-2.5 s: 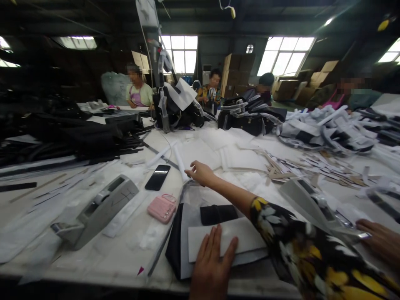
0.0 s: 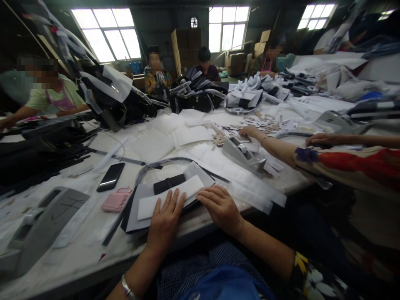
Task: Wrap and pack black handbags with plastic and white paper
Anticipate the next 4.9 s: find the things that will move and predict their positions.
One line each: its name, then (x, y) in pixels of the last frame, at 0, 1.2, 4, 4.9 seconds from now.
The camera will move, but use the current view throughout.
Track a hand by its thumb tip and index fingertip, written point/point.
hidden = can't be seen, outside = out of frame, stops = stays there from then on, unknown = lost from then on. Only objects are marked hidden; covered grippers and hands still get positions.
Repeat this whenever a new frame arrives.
black handbag with white paper padding: (168, 196) (156, 186) (155, 203) (155, 202)
translucent white wrapping strip: (191, 208) (204, 185) (200, 219) (198, 220)
left hand: (176, 209)/(184, 194) (164, 193)/(152, 174) (170, 214)/(177, 199) (165, 216)/(178, 199)
right hand: (205, 202)/(194, 199) (210, 201)/(211, 201) (175, 165)/(176, 159) (170, 166)/(173, 166)

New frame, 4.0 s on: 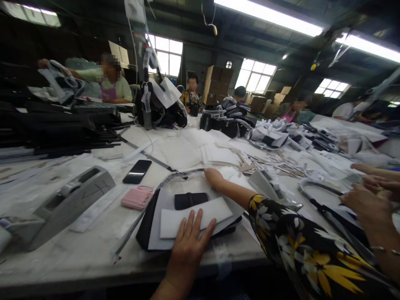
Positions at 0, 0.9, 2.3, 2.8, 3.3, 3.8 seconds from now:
translucent white wrapping strip: (219, 248) (220, 250) (231, 248) stops
left hand: (202, 233)/(215, 219) (199, 234)/(215, 219) (209, 241)/(217, 220) (221, 235)/(221, 218) (214, 231)/(219, 217) (221, 229)/(219, 216)
right hand: (202, 179)/(203, 174) (198, 179)/(201, 180) (233, 238)/(221, 232) (243, 251)/(223, 231) (228, 226)/(221, 217) (225, 225)/(221, 218)

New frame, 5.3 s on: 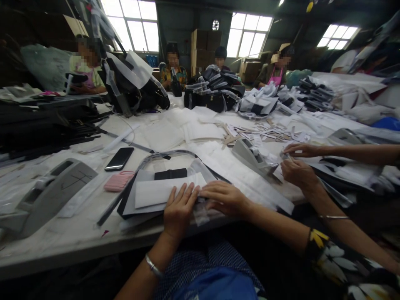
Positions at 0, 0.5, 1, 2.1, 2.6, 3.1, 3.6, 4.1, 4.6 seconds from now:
translucent white wrapping strip: (201, 210) (197, 213) (203, 194) (201, 183) (200, 184) (198, 183) (200, 183) (200, 183) (196, 183)
right hand: (205, 208)/(198, 195) (205, 226)/(199, 224) (209, 212)/(203, 216) (230, 159)/(228, 155) unknown

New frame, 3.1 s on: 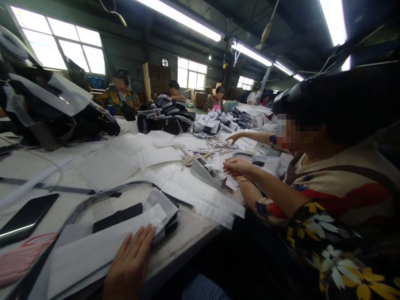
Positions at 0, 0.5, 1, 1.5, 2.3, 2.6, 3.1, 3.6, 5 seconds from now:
black handbag with white paper padding: (109, 244) (112, 242) (110, 242) (108, 245) (106, 246) (107, 245) (111, 242) (116, 240) (106, 229)
translucent white wrapping strip: (155, 218) (157, 218) (158, 217) (153, 219) (155, 218) (152, 217) (154, 220) (155, 228) (138, 201)
left hand: (144, 250)/(155, 228) (145, 249)/(154, 228) (144, 252)/(155, 229) (144, 247)/(154, 228) (142, 244)/(152, 228) (144, 244)/(153, 227) (141, 245)/(153, 226) (111, 268)/(123, 237) (104, 275)/(96, 253)
right hand: (221, 163)/(223, 169) (229, 184)/(231, 190) (241, 185)/(237, 187) (181, 219)/(183, 219) (150, 222)/(151, 213) (147, 220)/(145, 204) (138, 199)/(136, 196) (144, 217)/(137, 213) (126, 261)/(120, 231)

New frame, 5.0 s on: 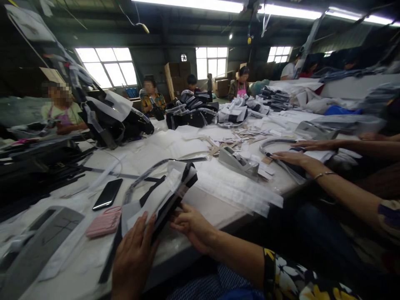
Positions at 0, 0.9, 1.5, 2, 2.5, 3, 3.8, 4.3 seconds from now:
black handbag with white paper padding: (157, 203) (150, 176) (119, 170) (127, 168) (178, 200) (175, 210) (174, 208) (181, 206)
translucent white wrapping strip: (177, 183) (158, 156) (129, 145) (136, 143) (201, 186) hidden hidden hidden
translucent white wrapping strip: hidden (178, 199) (182, 236) (188, 231) (193, 258) (206, 247) (207, 247) (214, 245)
left hand: (159, 236)/(153, 218) (138, 207)/(127, 190) (111, 209)/(83, 193) (112, 218)/(82, 200) (171, 229)/(181, 213) (182, 237)/(191, 220) (181, 233)/(190, 218) (191, 233)/(199, 217)
right hand: (174, 226)/(167, 205) (187, 208)/(187, 209) (132, 239)/(132, 215) (166, 227)/(160, 208) (190, 238)/(179, 241) (158, 187)/(163, 184) (146, 189)/(148, 189) (141, 192)/(144, 192)

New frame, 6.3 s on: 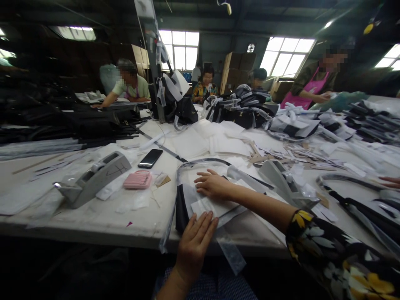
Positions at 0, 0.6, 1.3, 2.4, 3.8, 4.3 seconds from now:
black handbag with white paper padding: (212, 203) (216, 197) (221, 198) (214, 199) (217, 198) hidden
translucent white wrapping strip: (230, 253) (228, 250) (221, 251) (202, 207) (206, 201) hidden
left hand: (208, 232)/(217, 219) (207, 229)/(216, 217) (204, 224)/(215, 213) (200, 226)/(208, 218) (205, 225)/(214, 212) unknown
right hand: (197, 191)/(194, 193) (236, 227)/(228, 210) (229, 282)/(220, 274) (201, 202)/(200, 187) (307, 169)/(307, 179) (324, 203)/(319, 207)

